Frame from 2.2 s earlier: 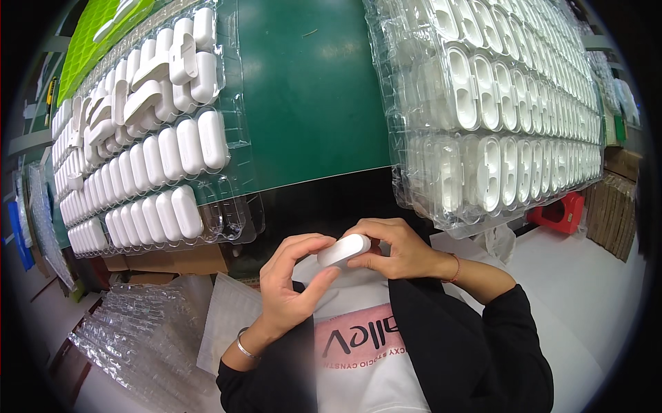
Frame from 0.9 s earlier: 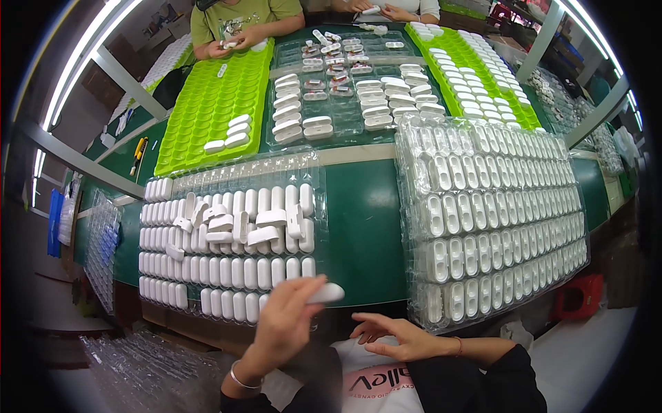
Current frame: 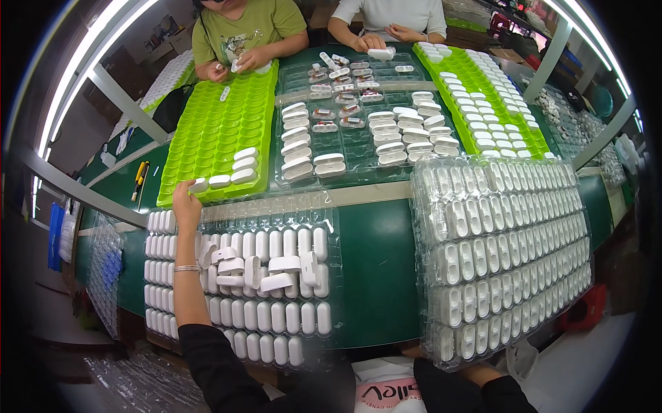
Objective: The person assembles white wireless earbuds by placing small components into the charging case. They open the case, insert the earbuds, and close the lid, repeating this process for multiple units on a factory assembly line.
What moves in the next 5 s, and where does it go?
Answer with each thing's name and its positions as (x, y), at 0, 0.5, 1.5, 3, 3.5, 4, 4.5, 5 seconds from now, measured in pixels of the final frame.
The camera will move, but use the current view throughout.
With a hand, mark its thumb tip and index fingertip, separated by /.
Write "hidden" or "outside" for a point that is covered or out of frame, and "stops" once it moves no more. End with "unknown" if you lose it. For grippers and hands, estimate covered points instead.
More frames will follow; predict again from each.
white hinged earbud case shell: (283, 264) (283, 264) (308, 315) (401, 322) (400, 322) (406, 335) (396, 337) (384, 329)
white plastic lid liner: (456, 219) (456, 219) (449, 210) (405, 302) (401, 300) (399, 311) (388, 310) (393, 319)
left hand: (190, 195)/(193, 184) (245, 270)/(249, 265) (303, 316)/(314, 299) (397, 335)/(390, 307) (398, 334)/(390, 307) (406, 351)/(395, 328) (393, 353)/(384, 329) (383, 347)/(371, 324)
right hand: (393, 329)/(394, 320) (378, 360)/(372, 353) (468, 230)/(465, 224) (419, 322)/(420, 314) (417, 322)/(417, 316) (422, 328)/(420, 327) (405, 340)/(409, 329) (359, 125)/(357, 123)

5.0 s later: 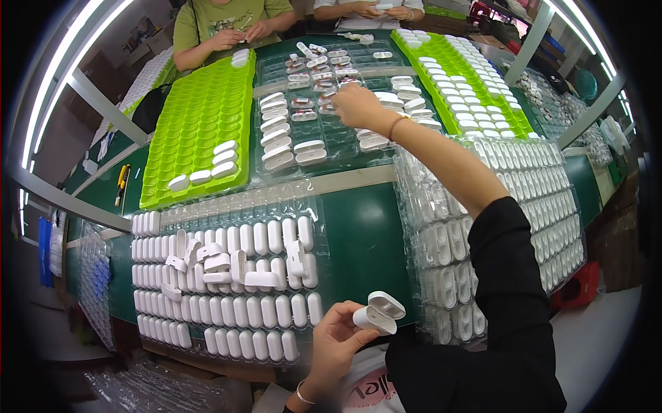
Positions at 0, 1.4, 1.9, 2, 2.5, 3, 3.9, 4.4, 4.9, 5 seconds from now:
white hinged earbud case shell: (379, 315) (383, 320) (373, 308) (372, 306) (381, 296) (384, 293) (380, 302) stops
white plastic lid liner: (387, 305) (391, 309) (377, 296) (377, 294) (384, 285) (386, 281) (384, 291) stops
white case insert with battery and circuit board: (330, 107) (414, 301) (416, 339) (417, 344) (409, 332) (414, 328) (463, 259) (469, 267) (469, 273) (464, 276)
left hand: (379, 333)/(365, 310) (377, 334)/(354, 299) (369, 324)/(343, 295) (371, 322)/(341, 295) (387, 312)/(370, 293) (392, 307)/(370, 292) (392, 310)/(360, 296) stops
right hand: (341, 111)/(338, 109) (412, 274)/(395, 274) (415, 323)/(398, 311) (412, 331)/(399, 316) (400, 319)/(396, 313) (401, 305)/(399, 303) (458, 239)/(452, 242) (464, 260)/(461, 255) (464, 272)/(462, 261) (460, 272)/(455, 260)

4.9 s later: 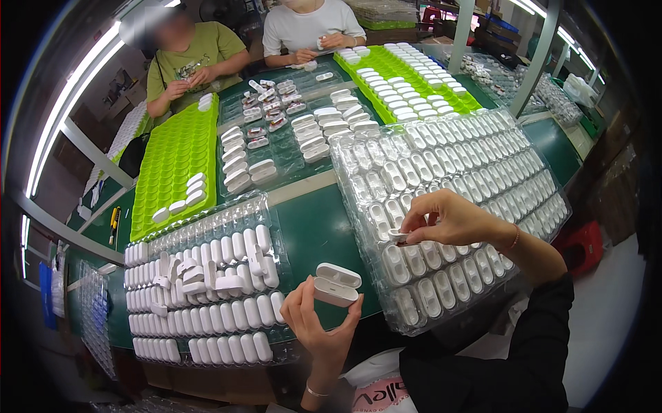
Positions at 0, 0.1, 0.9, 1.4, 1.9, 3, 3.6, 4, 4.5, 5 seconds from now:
white hinged earbud case shell: (336, 286) (335, 285) (337, 283) (335, 287) (331, 296) (331, 295) (332, 298) (332, 299) (332, 300) (334, 306)
white plastic lid liner: (338, 275) (337, 274) (335, 264) (332, 269) (327, 278) (329, 276) (329, 278) (327, 279) (329, 281) (329, 287)
white case insert with battery and circuit board: (402, 236) (394, 239) (338, 277) (335, 282) (331, 288) (330, 289) (332, 291) (328, 291) (329, 294) (332, 301)
left hand: (353, 300)/(310, 280) (352, 299)/(310, 280) (356, 291)/(317, 275) (353, 292)/(317, 283) (349, 302)/(310, 292) (348, 303)/(312, 288) (347, 304)/(309, 290) (348, 306)/(310, 291) (349, 308)/(312, 293) (349, 313)/(314, 298)
right hand: (409, 243)/(406, 234) (401, 242)/(397, 234) (356, 285)/(342, 274) (352, 289)/(341, 281) (350, 295)/(341, 289) (348, 299)/(340, 293) (350, 295)/(344, 289) (346, 297)/(342, 292) (347, 303)/(343, 297) (349, 307)/(344, 299)

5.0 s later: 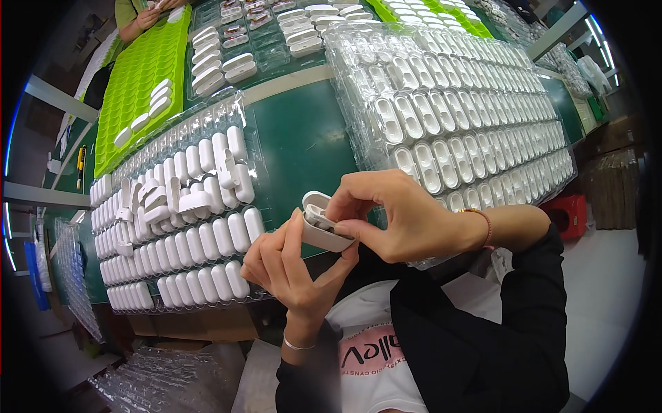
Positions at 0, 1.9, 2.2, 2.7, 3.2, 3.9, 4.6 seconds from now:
white hinged earbud case shell: (324, 227) (314, 231) (318, 222) (318, 230) (317, 230) (316, 227) (319, 251)
left hand: (341, 236)/(298, 215) (337, 239)/(292, 223) (336, 234)/(295, 212) (337, 238)/(288, 213) (336, 238)/(290, 216) (336, 237)/(293, 215) (344, 251)/(289, 237)

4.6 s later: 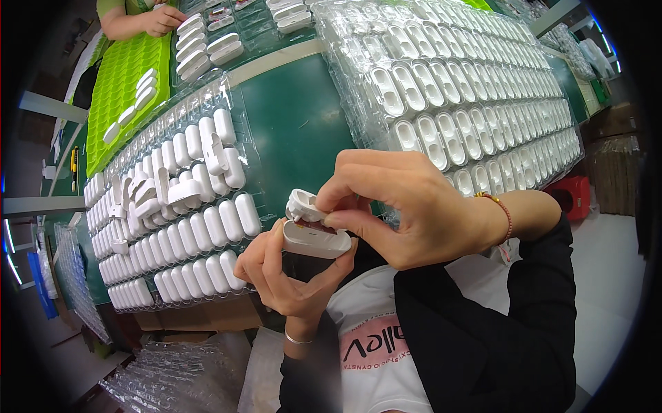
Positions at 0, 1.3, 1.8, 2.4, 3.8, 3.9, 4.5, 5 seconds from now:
white hinged earbud case shell: (317, 237) (310, 226) (314, 218) (315, 219) (310, 214) (310, 217) (314, 220) (310, 222)
left hand: (344, 236)/(281, 224) (338, 230)/(281, 218) (334, 227)/(288, 210) (335, 226)/(287, 207) (333, 224)/(283, 202) (330, 225)/(282, 203) (339, 226)/(288, 214) (336, 229)/(284, 212)

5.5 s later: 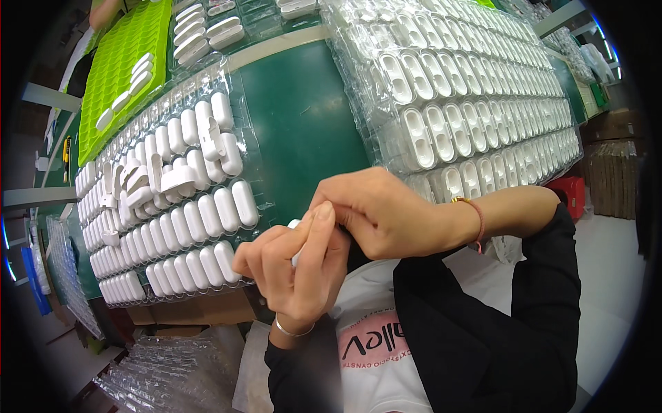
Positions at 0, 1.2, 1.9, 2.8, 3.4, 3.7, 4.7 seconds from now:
white hinged earbud case shell: (300, 235) (348, 257) (338, 265) (335, 252) (327, 253) (311, 265) (340, 263)
white plastic lid liner: hidden hidden (336, 246) (331, 233) (325, 236) (309, 254) hidden
white case insert with battery and circuit board: hidden hidden (338, 259) (333, 245) (324, 253) (312, 272) hidden
left hand: (326, 225)/(304, 206) (350, 271)/(333, 241) (345, 273)/(324, 254) (352, 256)/(319, 244) (349, 257)/(304, 250) (347, 262)/(284, 274) (349, 281)/(316, 246)
right hand: (327, 216)/(324, 218) (369, 270)/(362, 259) (351, 273)/(346, 265) (351, 252)/(346, 250) (346, 258)/(339, 250) (346, 275)/(338, 253) (345, 273)/(334, 257)

